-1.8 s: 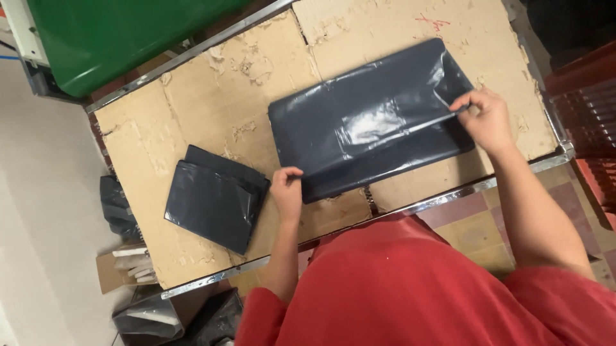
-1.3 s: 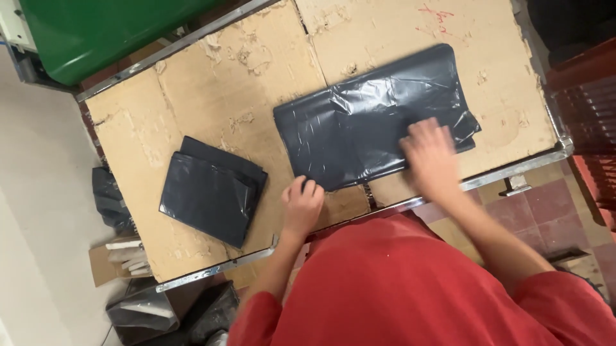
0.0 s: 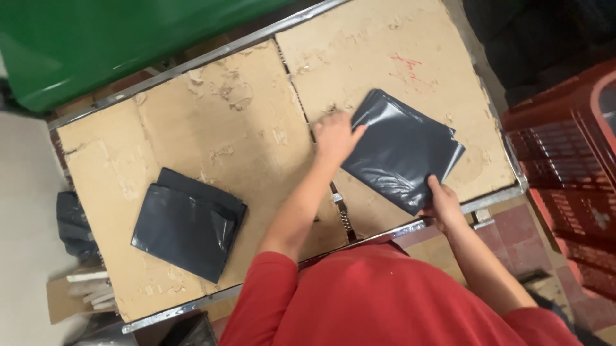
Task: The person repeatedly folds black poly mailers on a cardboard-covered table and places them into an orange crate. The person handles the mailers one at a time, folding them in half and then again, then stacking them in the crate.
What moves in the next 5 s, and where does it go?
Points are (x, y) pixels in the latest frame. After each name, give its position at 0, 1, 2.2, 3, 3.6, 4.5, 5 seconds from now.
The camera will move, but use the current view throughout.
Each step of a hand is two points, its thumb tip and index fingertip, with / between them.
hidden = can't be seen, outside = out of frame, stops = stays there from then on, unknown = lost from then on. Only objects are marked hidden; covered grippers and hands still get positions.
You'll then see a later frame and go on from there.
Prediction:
black poly mailer: (402, 151) (342, 199) (163, 239) (173, 251) (330, 223) (589, 145) (603, 138)
black poly mailer: (189, 225) (198, 218) (184, 227) (183, 236) (332, 203) (577, 144) (591, 138)
left hand: (365, 129)/(345, 121) (141, 220)/(138, 218) (126, 237)/(102, 234) (158, 211)/(149, 201) (258, 254)/(242, 248) (319, 224)/(312, 218) (318, 223)/(313, 217)
right hand: (430, 174)/(431, 183) (365, 187)/(377, 188) (167, 254)/(152, 240) (177, 277)/(164, 256) (373, 224)/(374, 212) (599, 167)/(601, 161) outside

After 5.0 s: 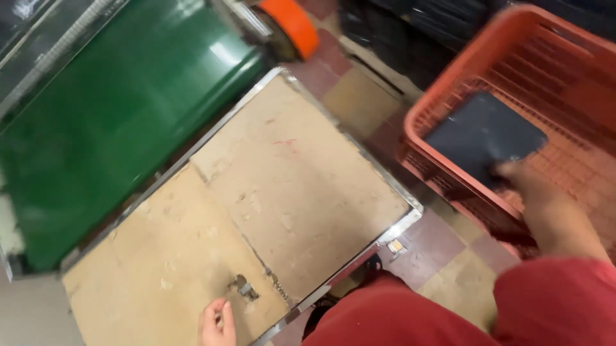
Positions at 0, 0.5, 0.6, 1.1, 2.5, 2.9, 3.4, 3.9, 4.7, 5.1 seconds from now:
black poly mailer: hidden hidden hidden outside outside (112, 303) (103, 325) (93, 342) (120, 307) (126, 342)
left hand: (227, 305)/(223, 301) (186, 297)/(187, 293) (172, 285)/(174, 281) (109, 251)/(124, 247) outside outside outside outside (148, 300)/(140, 285) (88, 325)/(110, 314)
right hand: (509, 154)/(508, 149) (366, 123)/(367, 109) (319, 145)/(320, 133) (202, 163)/(213, 166) outside (169, 274)/(188, 253) (202, 291)/(205, 276) (170, 305)/(160, 285) (121, 235)/(135, 220) (159, 304)/(152, 307)

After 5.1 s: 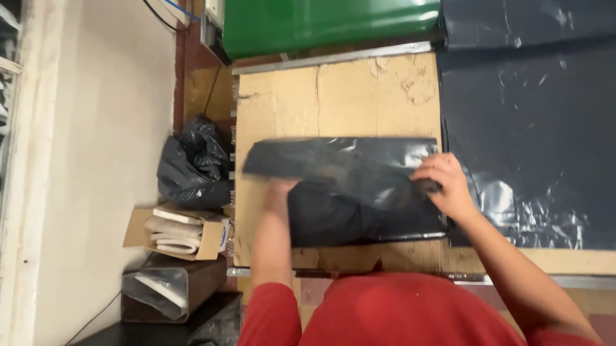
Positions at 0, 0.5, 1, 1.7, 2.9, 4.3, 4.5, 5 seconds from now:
black poly mailer: (356, 190) (359, 202) (350, 206) (356, 204) (367, 197) stops
black poly mailer: (529, 120) (529, 120) (529, 120) (529, 120) (551, 138) outside (574, 162) (518, 136)
left hand: (278, 141)/(305, 146) (287, 173)/(271, 162) (328, 215)/(307, 186) (314, 266)/(312, 262) (463, 181)/(501, 163) (541, 244)/(535, 240) (457, 129)/(453, 112) (449, 96)/(431, 93)
right hand: (418, 179)/(412, 177) (440, 197)/(429, 188) (391, 180)/(403, 152) (329, 256)/(326, 228) outside outside outside (606, 96)/(615, 93)

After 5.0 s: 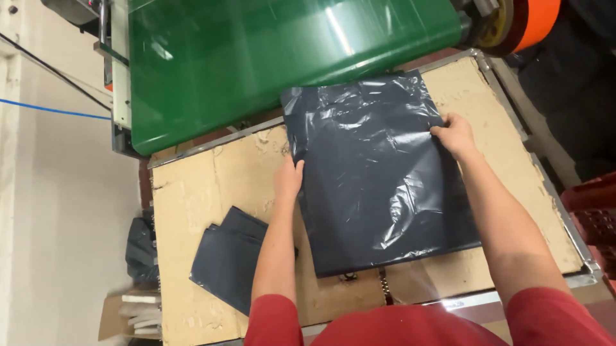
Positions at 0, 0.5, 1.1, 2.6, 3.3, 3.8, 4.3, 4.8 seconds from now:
black poly mailer: (231, 261) (231, 261) (231, 261) (231, 261) (231, 261) (231, 261) (231, 261) (244, 266)
black poly mailer: (380, 175) (368, 180) (382, 198) (376, 244) (413, 244) (425, 243) (339, 313) (350, 279)
left hand: (301, 160)/(292, 158) (376, 189)/(363, 162) (331, 179)/(335, 173) (335, 292)/(328, 284) (373, 202)/(387, 232) (394, 212)/(379, 202) (347, 275)/(337, 267) (184, 273)/(187, 270)
right hand: (431, 130)/(438, 126) (411, 133)/(431, 128) (442, 170)/(447, 159) (457, 262)/(450, 255) (451, 279)/(450, 283) (460, 259)/(462, 263) (425, 250)/(423, 240) (410, 249)/(420, 254)

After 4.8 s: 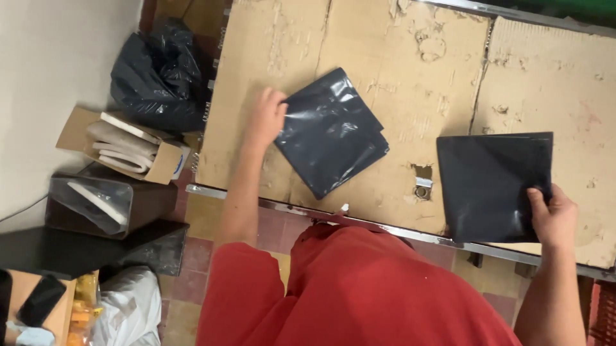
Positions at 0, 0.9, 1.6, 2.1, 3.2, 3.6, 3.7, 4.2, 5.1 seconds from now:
black poly mailer: (330, 133) (333, 130) (335, 131) (452, 191) outside outside outside hidden hidden
black poly mailer: (495, 187) (316, 125) (339, 128) (525, 223) outside outside outside outside hidden
left hand: (283, 103)/(284, 103) (276, 101)/(271, 99) (326, 97)/(312, 77) (520, 181)/(530, 168) (473, 186)/(469, 181) (492, 194)/(485, 189) (489, 192)/(482, 185) (460, 183)/(454, 178) (321, 98)/(322, 94)
right hand: (532, 189)/(536, 198) (351, 110)/(355, 108) (310, 179)/(316, 147) (508, 200)/(509, 192) outside outside outside outside (468, 113)/(478, 104)

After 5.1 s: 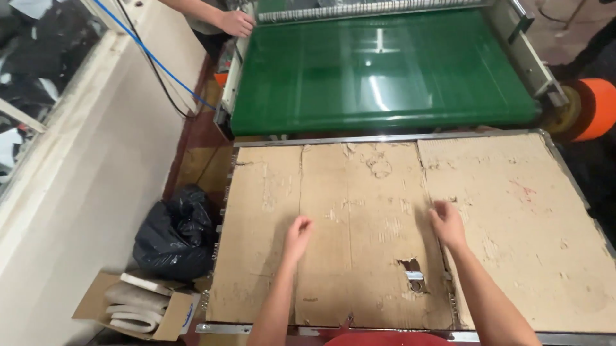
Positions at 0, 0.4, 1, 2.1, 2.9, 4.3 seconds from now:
black poly mailer: hidden hidden (333, 77) (325, 212) (323, 223) (334, 225)
left hand: (311, 224)/(311, 221) (325, 174)/(324, 174) (319, 135)/(326, 139) (324, 240)/(327, 233) (311, 272)/(311, 276) (233, 228)/(240, 229)
right hand: (430, 211)/(435, 203) (442, 170)/(444, 170) (449, 123)/(439, 131) (396, 265)/(405, 242) (391, 262)/(390, 257) (446, 225)/(438, 217)

